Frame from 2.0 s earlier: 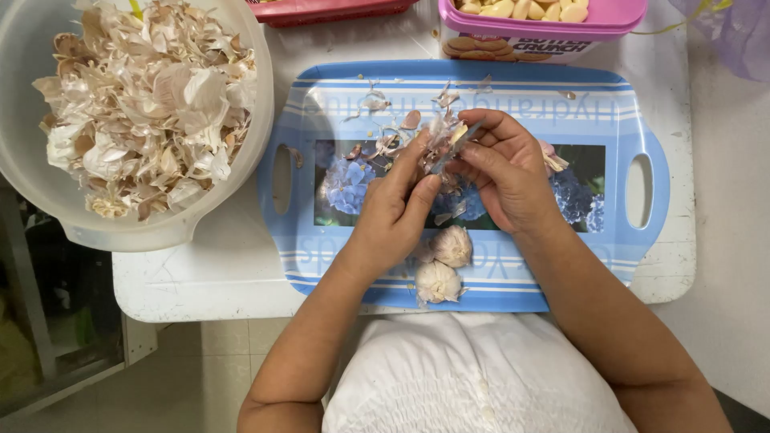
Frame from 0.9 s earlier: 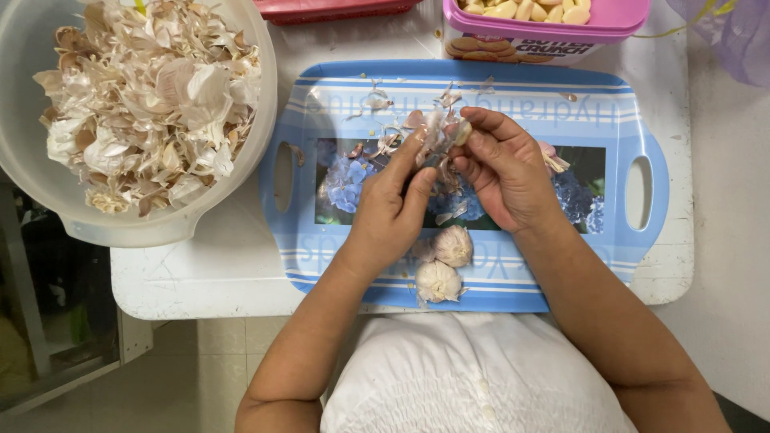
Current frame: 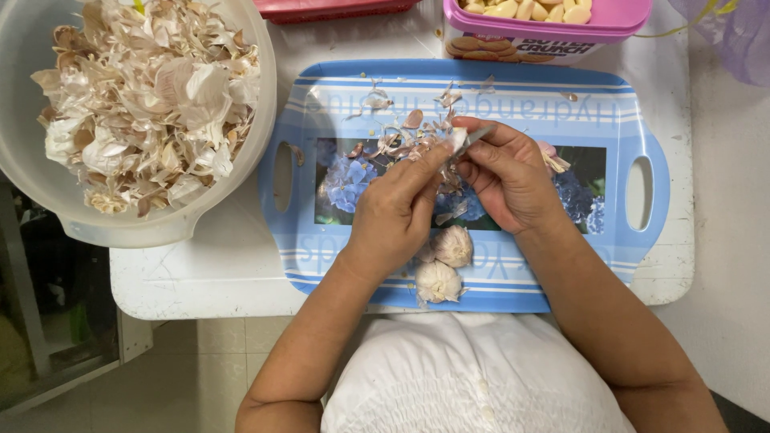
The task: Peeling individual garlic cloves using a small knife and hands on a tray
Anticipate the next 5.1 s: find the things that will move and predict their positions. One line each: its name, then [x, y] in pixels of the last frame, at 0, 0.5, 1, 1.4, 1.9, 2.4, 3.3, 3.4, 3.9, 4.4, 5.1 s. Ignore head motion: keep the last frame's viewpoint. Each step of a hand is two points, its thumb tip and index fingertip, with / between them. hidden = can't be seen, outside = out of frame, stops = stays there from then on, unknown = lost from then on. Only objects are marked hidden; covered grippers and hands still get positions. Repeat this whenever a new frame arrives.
small knife: [461, 149] [455, 158] [463, 148] [452, 156] [429, 133] [452, 153] [415, 126] [403, 119] [348, 113] [355, 114] [470, 88]
small garlic clove: [463, 141] [462, 137] [463, 142] [459, 138] [454, 139] [458, 139] [458, 133] [483, 103] hidden hidden hidden
brownish garlic clove: hidden hidden hidden hidden hidden hidden [397, 238] [397, 238] [397, 238] [408, 187] [479, 112]
left hand: [435, 178]/[452, 143] [437, 180]/[447, 139] [437, 178]/[454, 148] [436, 178]/[445, 135] [415, 162]/[432, 127] [435, 173]/[449, 138] [402, 155]/[413, 120] [393, 154]/[394, 113] [351, 143]/[348, 110] [365, 144]/[354, 108] [458, 120]/[462, 86]
right hand: [470, 144]/[459, 124] [469, 141]/[459, 117] [469, 145]/[457, 125] [465, 144]/[458, 120] [461, 144]/[459, 120] [461, 145]/[459, 120] [461, 139]/[468, 104] [486, 114]/[492, 81] [408, 168]/[397, 167] [411, 186]/[407, 174] [485, 107]/[480, 93]

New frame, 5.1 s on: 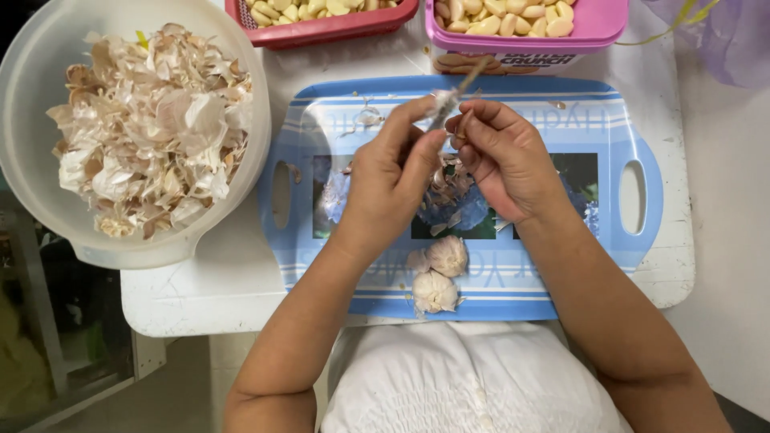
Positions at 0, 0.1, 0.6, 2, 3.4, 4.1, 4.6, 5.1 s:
small knife: [448, 107] [480, 127] [469, 132] [449, 121] [454, 132] [453, 124] [461, 134] [456, 134]
brownish garlic clove: [462, 127] [484, 121] [472, 126] [458, 133] [467, 121] [472, 121] [463, 123] [462, 125]
left hand: [438, 138]/[440, 105] [465, 146]/[465, 107] [467, 150]/[463, 116] [433, 140]/[437, 133] [446, 149]/[451, 115] [439, 143]/[448, 123] [449, 158]/[447, 110] [450, 157]/[450, 119]
right hand: [468, 123]/[463, 109] [478, 119]/[474, 104] [473, 126]/[468, 112] [444, 141]/[455, 109] [466, 120]/[472, 100] [462, 127]/[477, 98] [456, 134]/[476, 96] [460, 136]/[480, 86]

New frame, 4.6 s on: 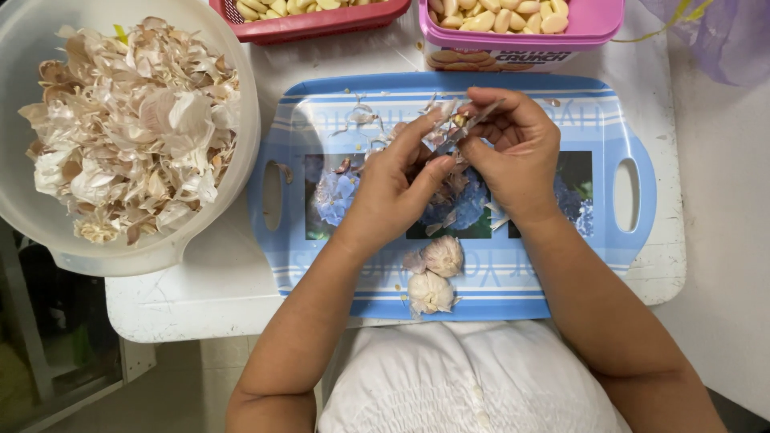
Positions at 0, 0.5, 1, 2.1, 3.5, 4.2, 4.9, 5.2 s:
small knife: [458, 132] [454, 133] [442, 126] [432, 116] [443, 120] [456, 130] [450, 132] [431, 109]
brownish garlic clove: [461, 121] [460, 123] [456, 124] [474, 105] [442, 122] [452, 121] [450, 124] [443, 130]
left hand: [446, 157]/[444, 108] [447, 156]/[448, 117] [433, 148]/[438, 125] [433, 142]/[433, 102] [437, 145]/[434, 123] [439, 157]/[441, 101] [439, 153]/[441, 115] [423, 136]/[427, 111]
right hand: [453, 132]/[473, 93] [456, 134]/[478, 83] [448, 131]/[476, 88] [478, 109]/[478, 84] [444, 137]/[465, 75] [456, 130]/[483, 53] [454, 136]/[497, 48] [448, 139]/[489, 50]

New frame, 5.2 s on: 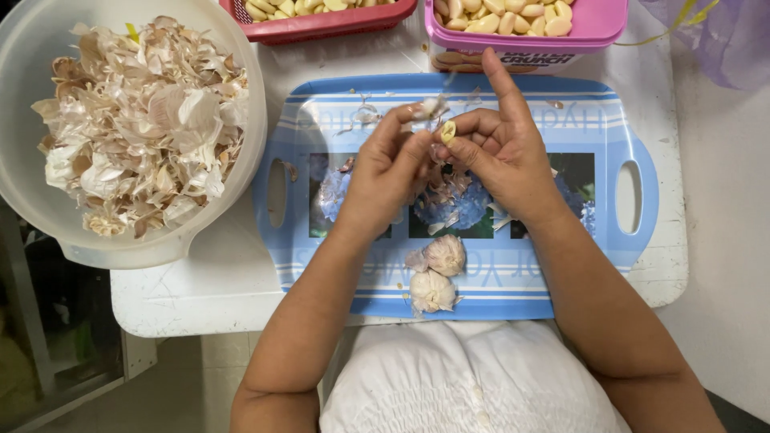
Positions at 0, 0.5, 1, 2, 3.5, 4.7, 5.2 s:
small knife: [436, 111] [461, 143] [460, 149] [455, 142] [447, 143] [397, 104] [385, 103]
brownish garlic clove: [446, 131] [462, 130] [465, 134] [466, 128] [464, 134] hidden hidden
left hand: [427, 137]/[432, 112] [441, 165]/[455, 116] [444, 167]/[460, 121] [443, 161]/[451, 114] [442, 155]/[452, 123] [394, 134]/[392, 102] [386, 127]/[377, 88]
right hand: [452, 140]/[493, 53] [466, 140]/[512, 40] [469, 147]/[524, 40] [469, 141]/[502, 49] [470, 151]/[477, 70] unknown

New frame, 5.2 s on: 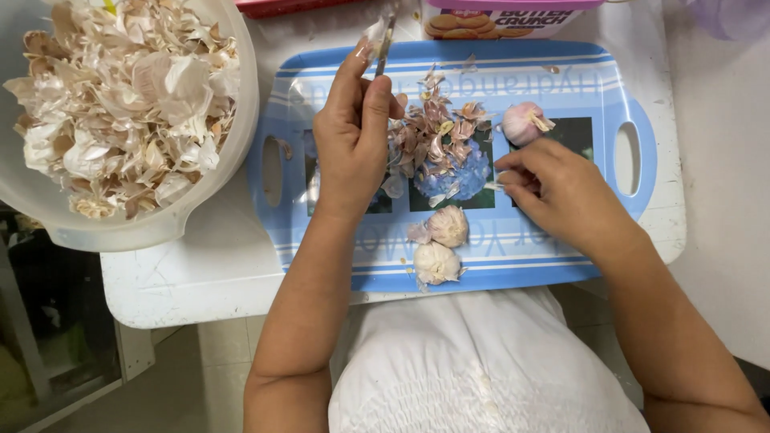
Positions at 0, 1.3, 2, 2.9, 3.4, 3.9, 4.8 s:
small knife: [381, 63] [455, 95] [454, 94] [444, 89] [440, 84] [450, 89] [448, 83]
slender garlic clove: [510, 176] [465, 93] [465, 94] [450, 89] [446, 88] [455, 85] [462, 75]
left hand: [384, 88]/[372, 48] [443, 120]/[441, 77] [443, 116]/[445, 80] [436, 110]/[437, 94] [430, 106]/[432, 96] [437, 109]/[438, 99] [436, 105]/[435, 61]
right hand: [506, 188]/[499, 172] [449, 91]/[454, 78] [457, 99]/[455, 84] [447, 96]/[460, 83] [446, 88]/[460, 70] [453, 90]/[453, 76] [464, 85]/[468, 55]

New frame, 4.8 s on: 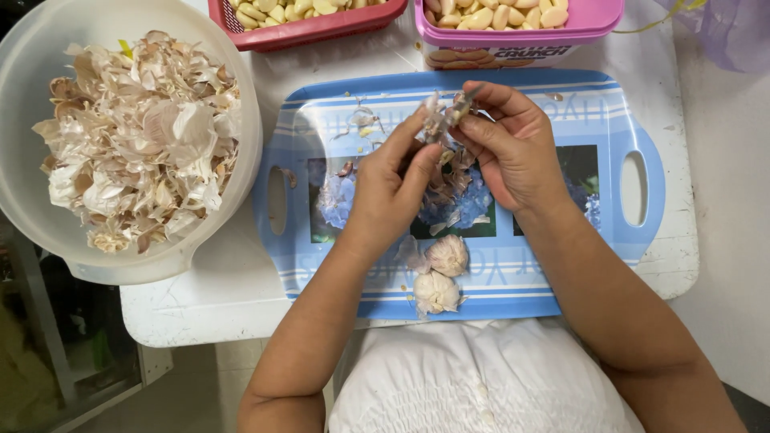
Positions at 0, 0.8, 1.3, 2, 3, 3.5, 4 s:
small knife: [445, 124] [442, 124] [445, 132] [437, 127] [439, 129] [439, 128] [426, 124]
slender garlic clove: [461, 113] [459, 119] [455, 118] [455, 124] [463, 122] [467, 119] [476, 105]
left hand: [433, 144]/[432, 102] [425, 146]/[439, 118] [437, 155]/[437, 110] [424, 143]/[438, 114] [423, 146]/[438, 116] [423, 146]/[436, 114] [418, 144]/[419, 103]
right hand: [464, 121]/[468, 90] [466, 122]/[462, 96] [453, 128]/[466, 86] [462, 125]/[464, 100] [458, 121]/[465, 100] [468, 113]/[468, 96] [482, 102]/[473, 83]

